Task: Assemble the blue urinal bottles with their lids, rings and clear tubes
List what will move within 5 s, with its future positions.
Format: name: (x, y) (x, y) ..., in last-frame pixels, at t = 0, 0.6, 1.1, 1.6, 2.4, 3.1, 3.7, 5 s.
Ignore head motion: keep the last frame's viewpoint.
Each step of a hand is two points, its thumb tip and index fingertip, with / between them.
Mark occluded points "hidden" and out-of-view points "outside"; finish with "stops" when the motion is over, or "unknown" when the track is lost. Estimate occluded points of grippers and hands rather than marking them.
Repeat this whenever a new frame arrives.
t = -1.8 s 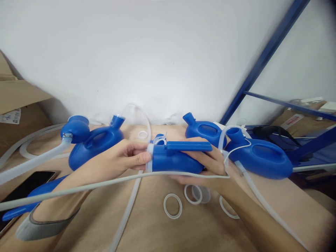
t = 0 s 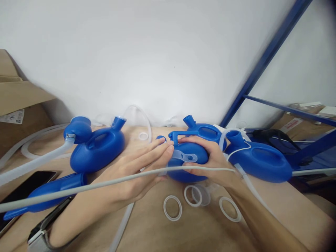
blue urinal receiver cup with handle: (188, 153) (184, 156) (177, 161) (170, 162) (170, 170) (170, 171) (173, 169) (175, 172)
translucent cup lid with strap: (171, 157) (159, 161) (152, 158) (144, 158) (165, 162) (158, 162) (161, 162) hidden
left hand: (160, 172)/(181, 146) (165, 174)/(174, 139) (166, 163)/(171, 139) (158, 146)/(162, 140) (159, 166)/(167, 161) (164, 159)/(166, 155) (165, 160)/(166, 163) (168, 162)/(169, 169)
right hand: (176, 165)/(176, 141) (173, 168)/(178, 142) (167, 175)/(170, 147) (161, 179)/(167, 144) (171, 166)/(166, 146) (169, 161)/(165, 159) (173, 161)/(165, 157) (177, 165)/(170, 163)

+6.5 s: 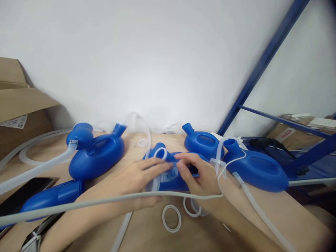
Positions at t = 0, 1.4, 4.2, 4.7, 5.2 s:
blue urinal receiver cup with handle: (174, 178) hidden hidden (137, 166) (137, 166)
clear tube with strapped cap: (249, 196) (249, 196) (249, 196) (250, 189) (319, 126)
right hand: (178, 162)/(172, 157) (182, 148)/(181, 146) (218, 138)/(222, 134) (219, 152)/(214, 145) (261, 123)/(268, 108)

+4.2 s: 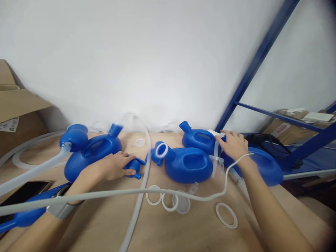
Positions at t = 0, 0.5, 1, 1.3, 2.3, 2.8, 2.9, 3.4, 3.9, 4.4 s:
clear tube with strapped cap: (242, 186) (243, 186) (304, 122) (298, 148) (201, 118) (176, 103) (176, 105) (180, 117) (209, 140) (211, 146)
blue urinal bottle with white neck ring: (186, 165) (186, 165) (186, 165) (186, 165) (186, 165) (186, 165) (186, 165) (184, 166) (180, 169) (179, 170)
right hand: (214, 136)/(219, 131) (216, 149)/(211, 142) (255, 119)/(263, 104) (218, 138)/(237, 111) (171, 156)/(179, 126) (178, 149)/(182, 131) (181, 147)/(183, 133) (175, 157)/(177, 143) (168, 159)/(172, 144) (167, 159)/(171, 143)

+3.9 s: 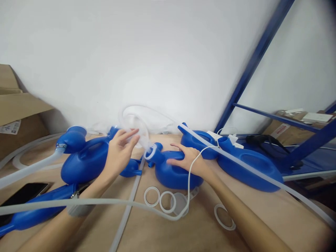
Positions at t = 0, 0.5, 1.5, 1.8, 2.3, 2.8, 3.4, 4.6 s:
clear tube with strapped cap: (202, 140) (206, 147) (206, 146) (206, 146) (206, 149) (205, 159) (208, 164) (210, 167)
left hand: (139, 135)/(139, 129) (147, 146)/(150, 140) (153, 158)/(147, 141) (154, 156)/(149, 142) (150, 159)/(155, 147) (152, 163)/(154, 149) (155, 160)/(151, 149) (153, 155)/(148, 146)
right hand: (166, 160)/(170, 145) (165, 160)/(169, 145) (165, 160)/(168, 152) (166, 160)/(168, 153) stops

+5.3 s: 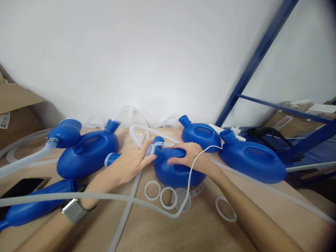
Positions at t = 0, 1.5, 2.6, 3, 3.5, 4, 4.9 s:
clear tube with strapped cap: (213, 161) (215, 159) (216, 161) (223, 167) (224, 166) (222, 164) (218, 162)
left hand: (154, 154)/(154, 139) (154, 161)/(154, 147) (157, 151)/(155, 148) (159, 156)/(156, 142) (163, 162)/(158, 141) (162, 160)/(161, 141) (163, 152)/(165, 151)
right hand: (165, 160)/(168, 148) (166, 165)/(165, 151) (168, 164)/(167, 151) (169, 164)/(168, 150) (173, 150)/(167, 141) (167, 152)/(166, 149) (165, 153)/(166, 149)

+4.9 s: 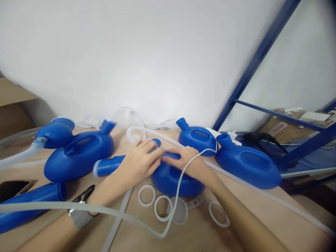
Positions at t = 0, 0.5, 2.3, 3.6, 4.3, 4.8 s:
clear tube with strapped cap: (215, 167) (216, 167) (196, 152) (192, 125) (202, 133) (197, 136)
left hand: (159, 155)/(161, 154) (158, 150)/(161, 153) (146, 152)/(145, 143) (197, 231)/(196, 228) (167, 150)/(169, 155) (107, 179)/(106, 174)

